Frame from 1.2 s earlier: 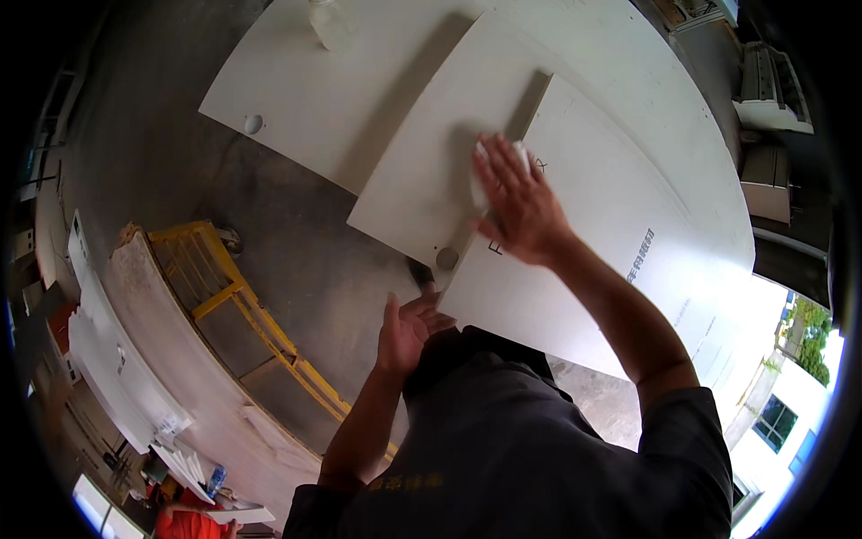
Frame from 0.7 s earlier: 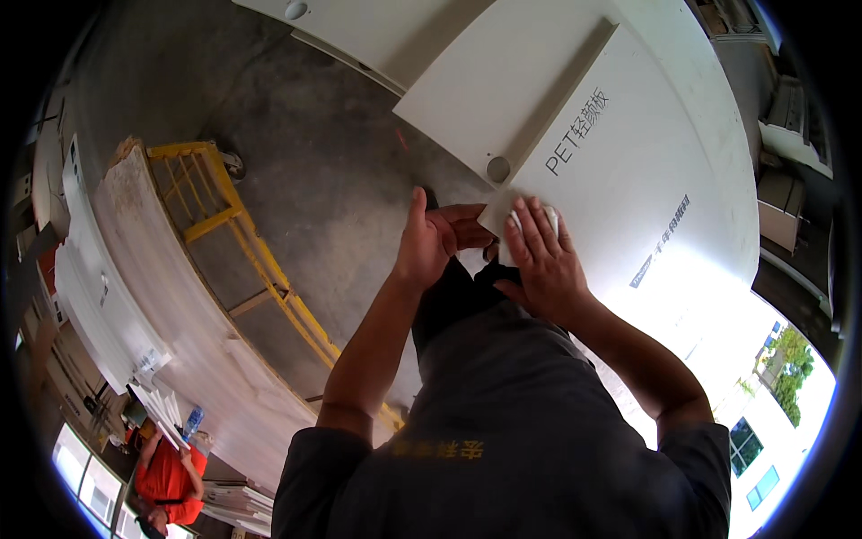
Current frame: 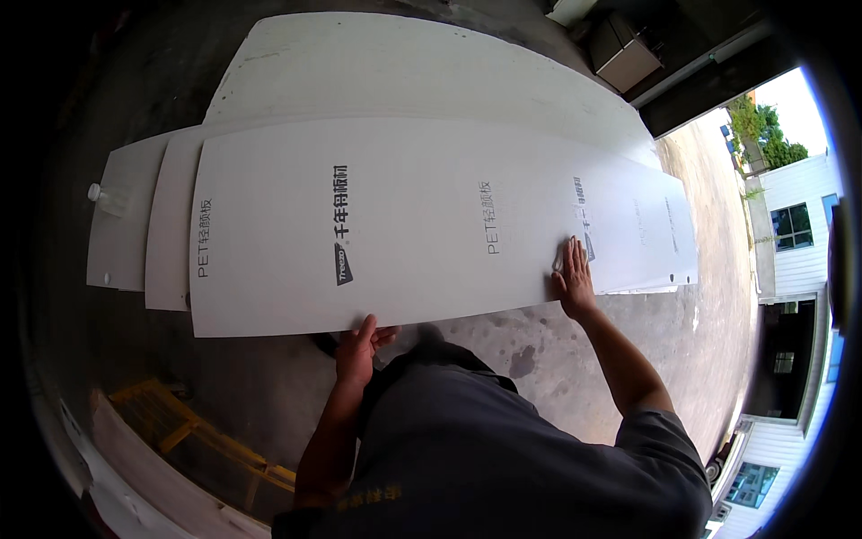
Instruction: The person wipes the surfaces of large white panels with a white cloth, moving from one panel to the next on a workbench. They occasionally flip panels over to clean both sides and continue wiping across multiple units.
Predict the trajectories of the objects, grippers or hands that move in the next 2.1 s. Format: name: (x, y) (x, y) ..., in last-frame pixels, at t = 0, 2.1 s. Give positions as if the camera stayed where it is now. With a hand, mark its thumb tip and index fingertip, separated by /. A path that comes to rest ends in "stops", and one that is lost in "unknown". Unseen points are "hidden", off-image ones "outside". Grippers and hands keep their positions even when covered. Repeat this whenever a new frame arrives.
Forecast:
long white panel with printed logos: (431, 222) outside
left hand: (364, 314)/(379, 312) outside

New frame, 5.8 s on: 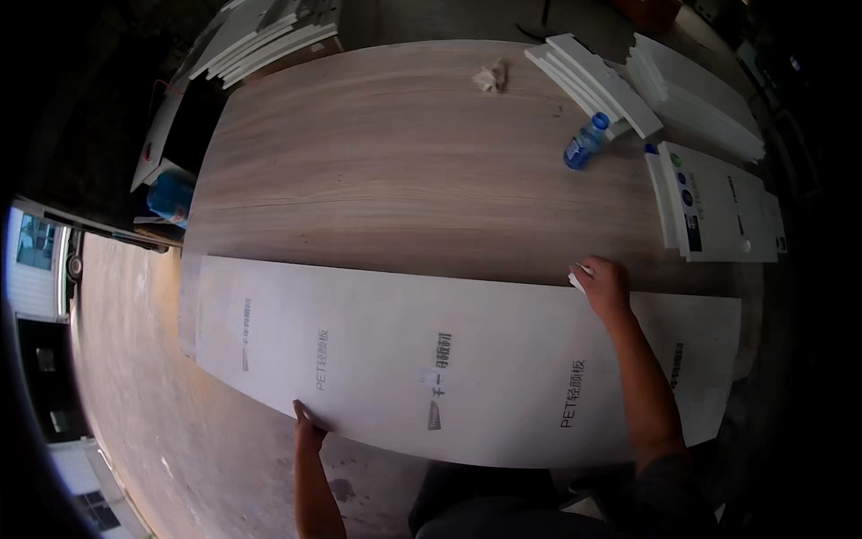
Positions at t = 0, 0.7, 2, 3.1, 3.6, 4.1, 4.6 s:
white cloth: (579, 278) (584, 430) outside outside outside outside outside
long white panel with printed logos: (458, 371) (535, 361) (528, 374) hidden hidden hidden hidden
left hand: (295, 400)/(319, 399) (290, 375)/(306, 373) (463, 486)/(461, 467) outside/(702, 538) outside outside outside
right hand: (573, 268)/(584, 270) (596, 411)/(585, 420) outside outside outside outside outside

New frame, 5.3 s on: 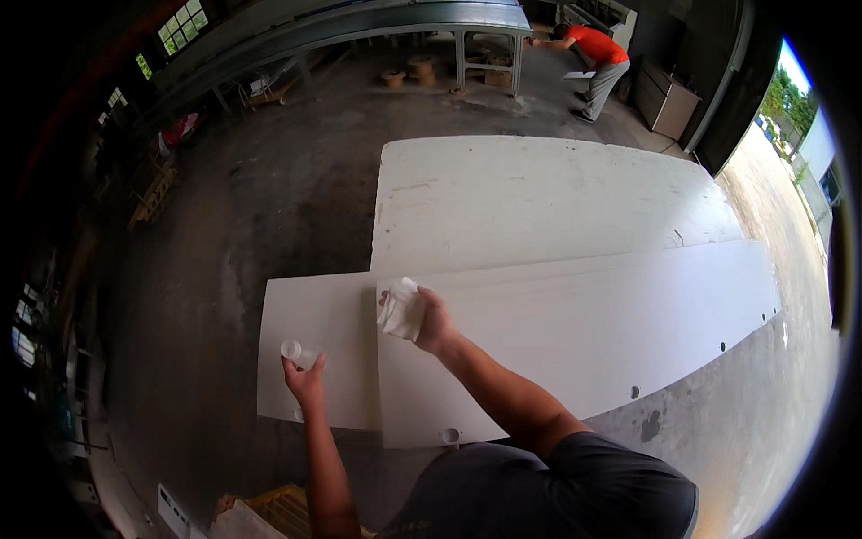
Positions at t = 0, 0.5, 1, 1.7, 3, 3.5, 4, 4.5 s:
white cloth: (401, 310) (553, 282) (484, 276) (465, 276) (507, 280) (378, 298) (521, 269) (375, 305)
long plain white panel with hinge holes: (579, 334) (579, 334) (579, 334) (579, 334) (579, 334) (554, 353) (541, 349) (543, 331)
left hand: (322, 356)/(298, 345) (328, 373)/(298, 359) (341, 413)/(322, 400) (343, 410)/(322, 395) (368, 437)/(355, 422) (379, 464)/(381, 458) (390, 456)/(395, 452) (400, 450)/(404, 447)
right hand: (419, 286)/(392, 288) (572, 265)/(549, 257) (458, 291)/(479, 259) (439, 293)/(459, 259) (501, 272)/(510, 241) (375, 294)/(379, 258) (514, 292)/(529, 258) (381, 326)/(377, 285)

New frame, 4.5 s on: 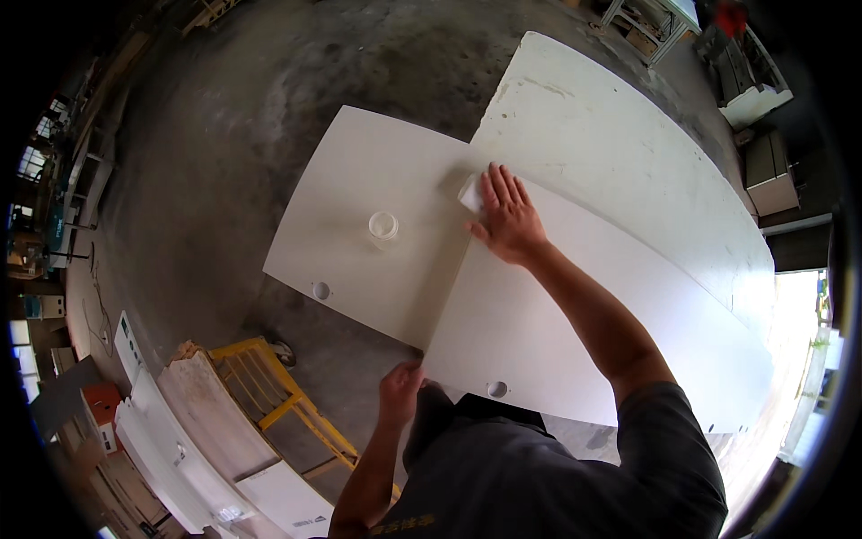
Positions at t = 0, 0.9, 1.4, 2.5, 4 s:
white cloth: (475, 194) (452, 227) (410, 352) (441, 339) (457, 222)
long plain white panel with hinge holes: (599, 307) (627, 326) (635, 338) (628, 342) (650, 345)
left hand: (419, 369)/(422, 365) (401, 352)/(406, 349) (378, 322)/(415, 324) (386, 319)/(418, 334) (401, 347)/(404, 325)
right hand: (470, 222)/(488, 173) (440, 259)/(459, 210) (414, 371)/(412, 334) (412, 368)/(445, 322) (434, 250)/(461, 207)

